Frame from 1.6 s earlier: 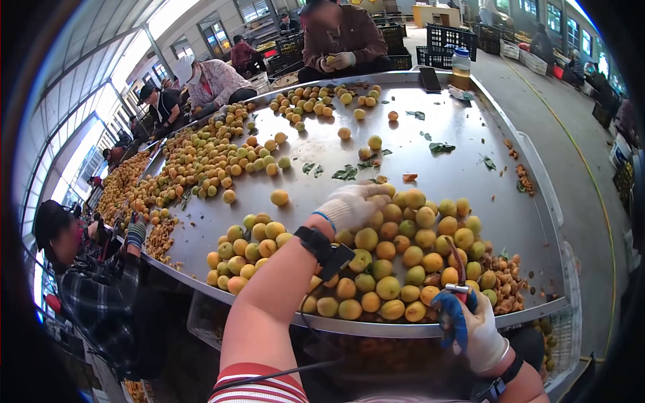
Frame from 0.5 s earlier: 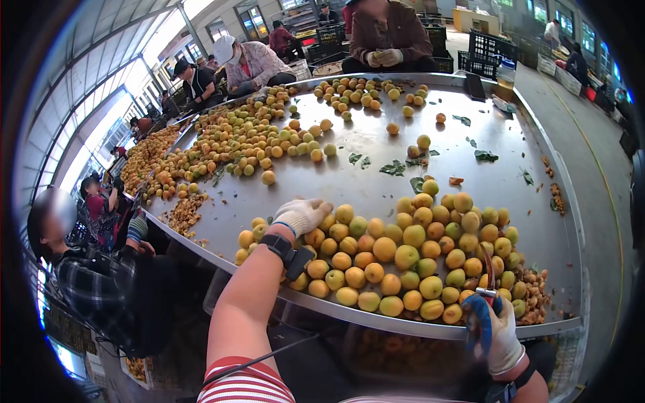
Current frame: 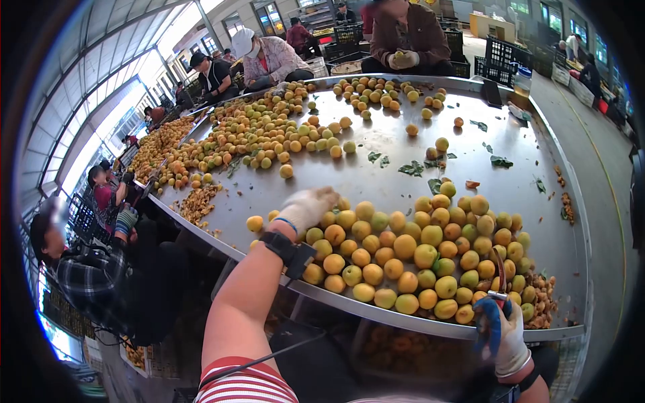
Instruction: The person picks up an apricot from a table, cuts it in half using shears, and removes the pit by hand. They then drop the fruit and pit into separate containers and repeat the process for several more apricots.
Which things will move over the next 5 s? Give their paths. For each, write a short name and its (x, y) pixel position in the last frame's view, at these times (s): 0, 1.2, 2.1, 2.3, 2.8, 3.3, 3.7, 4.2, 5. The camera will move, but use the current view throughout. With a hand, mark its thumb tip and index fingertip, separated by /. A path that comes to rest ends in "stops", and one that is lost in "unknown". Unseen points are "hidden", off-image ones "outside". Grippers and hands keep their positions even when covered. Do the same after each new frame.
red-handled curved knife: (499, 295) (505, 296) (540, 319) (539, 322) (511, 303) (492, 291) (508, 292) (522, 290) (496, 326)
yellow apricot: (255, 224) (270, 209) (554, 319) (552, 326) (525, 304) (522, 303) (508, 299) (515, 291) (507, 302)
left hand: (334, 196)/(324, 190) (279, 191)/(271, 203) (522, 323)/(526, 275) (525, 333)/(529, 285) (508, 319)/(509, 282) (501, 311)/(495, 276) (498, 307)/(493, 273) (498, 305)/(498, 262) (493, 329)/(499, 262)
right hand: (488, 300)/(479, 303) (493, 300)/(485, 306) (538, 328)/(526, 325) (537, 330)/(525, 331) (509, 309)/(510, 301) (489, 301)/(485, 301) (513, 293)/(493, 322) (523, 294)/(502, 310) (491, 337)/(491, 328)

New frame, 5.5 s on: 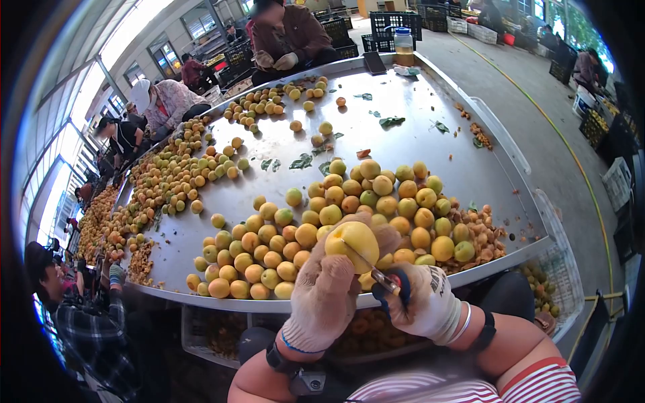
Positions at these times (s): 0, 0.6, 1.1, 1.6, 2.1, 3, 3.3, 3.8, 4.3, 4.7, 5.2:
red-handled curved knife: (384, 280) (383, 273) (377, 272) (373, 271) (375, 265) (381, 265) (410, 243) (419, 233) (381, 276) (457, 197) (445, 216)
yellow apricot: (352, 248) (364, 245) (348, 239) (335, 232) (347, 239) (346, 235) (338, 240) (366, 250) (394, 259) (415, 265) (419, 269)
left hand: (331, 258)/(363, 219) (369, 259)/(367, 224) (325, 241)/(359, 223) (316, 235)/(339, 215) (332, 232)/(365, 228) (331, 227)/(352, 226) (308, 223)/(348, 225) (390, 258)/(392, 253) (385, 277)/(379, 253) (396, 261)/(409, 284) (407, 298)/(393, 261)
right hand: (378, 292)/(386, 273) (376, 283)/(385, 266) (374, 283)/(385, 264) (368, 284)/(378, 270) (368, 280)/(380, 268) (381, 273)/(389, 268) (396, 257)/(399, 257) (388, 247)/(399, 251) (375, 284)/(382, 267) (420, 250)/(427, 219) (415, 256)/(415, 232)

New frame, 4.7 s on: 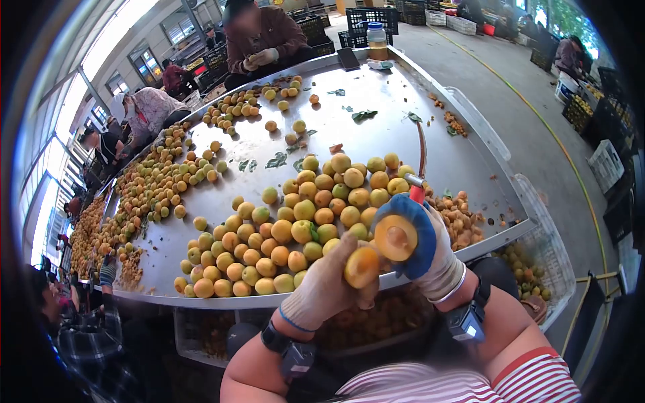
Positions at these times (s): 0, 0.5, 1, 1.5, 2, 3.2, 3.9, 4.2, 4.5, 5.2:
red-handled curved knife: (416, 182) (406, 202) (394, 201) (465, 178) (499, 220) (427, 208) (460, 181) (427, 191) (390, 201) (374, 222)
yellow apricot: (379, 252) (384, 256) (370, 268) (371, 275) (389, 279) hidden hidden hidden hidden hidden
yellow-green apricot: (282, 231) (282, 231) (282, 231) (282, 231) (282, 231) (282, 231) (282, 231) (282, 231) (283, 229) (321, 246)
left hand: (360, 249)/(376, 272) (374, 285)/(358, 250) (363, 284)/(355, 235) (373, 276)/(368, 247) (393, 283)/(391, 253) (377, 264)/(377, 236) (359, 257)/(345, 250) (343, 253)/(336, 242) (282, 240)/(273, 224) (305, 268)/(326, 214)
right hand: (383, 237)/(386, 206) (378, 243)/(377, 219) (370, 226)/(370, 226) (435, 182)/(427, 231) (451, 210)/(420, 246) (391, 200)/(383, 227) (436, 166)/(440, 209) (400, 189)/(398, 210) (379, 226)/(382, 218) (374, 237)/(368, 231)

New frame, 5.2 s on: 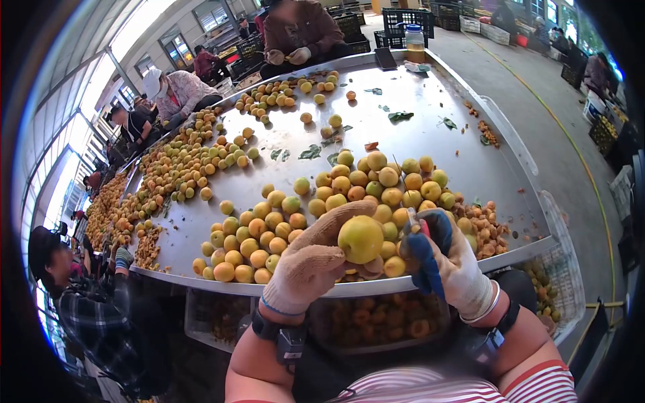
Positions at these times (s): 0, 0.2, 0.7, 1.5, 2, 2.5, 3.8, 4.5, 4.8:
red-handled curved knife: (414, 221) (416, 239) (408, 256) (418, 216) (383, 262) (384, 258) (369, 255) (366, 251) (381, 253)
yellow-green apricot: (361, 239) (375, 249) (378, 258) (368, 233) (350, 227) (356, 227) (349, 227) (344, 224) (311, 210)
left hand: (345, 259)/(368, 208) (367, 265)/(379, 214) (385, 273)/(377, 232) (378, 253)/(373, 200) (352, 253)/(354, 192) (365, 243)/(359, 199) (328, 216)/(362, 216) (327, 213)/(360, 213) (271, 194)/(325, 199)
right hand: (414, 235)/(407, 228) (422, 247)/(410, 253) (408, 267)/(404, 264) (432, 221)/(408, 262) (384, 274)/(383, 261) (376, 272)/(378, 255) (369, 266)/(377, 245) (367, 263)/(372, 255) (373, 264)/(375, 252)

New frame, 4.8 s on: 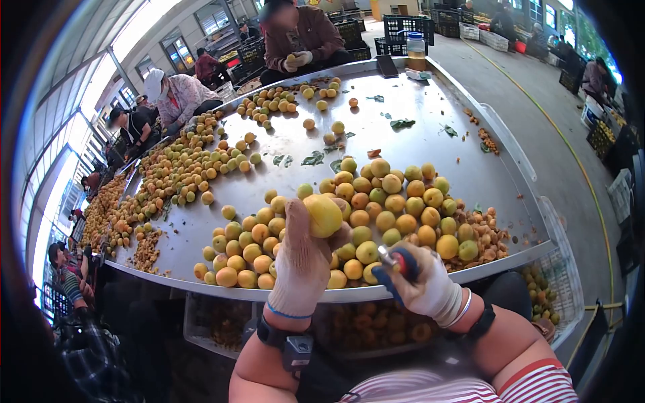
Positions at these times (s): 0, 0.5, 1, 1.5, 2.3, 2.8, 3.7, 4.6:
red-handled curved knife: (388, 258) (414, 232) (403, 247) (407, 242) (394, 273) (418, 303) (512, 253) (472, 256)
yellow-green apricot: (321, 216) hidden hidden hidden hidden hidden (431, 287) (368, 273)
left hand: (282, 200)/(334, 205) (389, 245)/(391, 243) (398, 255)/(397, 258) (384, 243)/(392, 249) (374, 254)/(397, 252) (405, 296)/(416, 298) (416, 268)/(455, 263) (374, 285)/(378, 245)
right hand: (381, 269)/(383, 257) (389, 244)/(396, 244) (396, 256)/(402, 251) (394, 248)/(402, 238) (401, 281)/(411, 265) (415, 314)/(420, 299) (465, 311)/(472, 293) (433, 262)/(425, 280)

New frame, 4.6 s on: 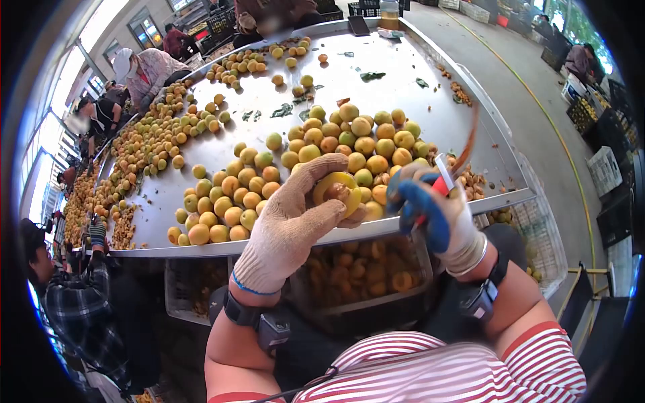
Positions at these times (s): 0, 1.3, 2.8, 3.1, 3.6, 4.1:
red-handled curved knife: (446, 173) (501, 127) (421, 145) (416, 136) (431, 112) (424, 107)
yellow-green apricot: (337, 194) (391, 203) hidden hidden (360, 180) hidden
left hand: (343, 205)/(346, 166) (384, 216)/(393, 172) (389, 207)/(386, 183) (384, 204)/(379, 172) (360, 170)/(368, 170) (350, 182)/(335, 181)
right hand: (405, 181)/(399, 202) (445, 121)/(437, 171) (380, 137)/(381, 162) (383, 131)/(385, 152) (409, 105)/(407, 131) (402, 105)/(400, 122)

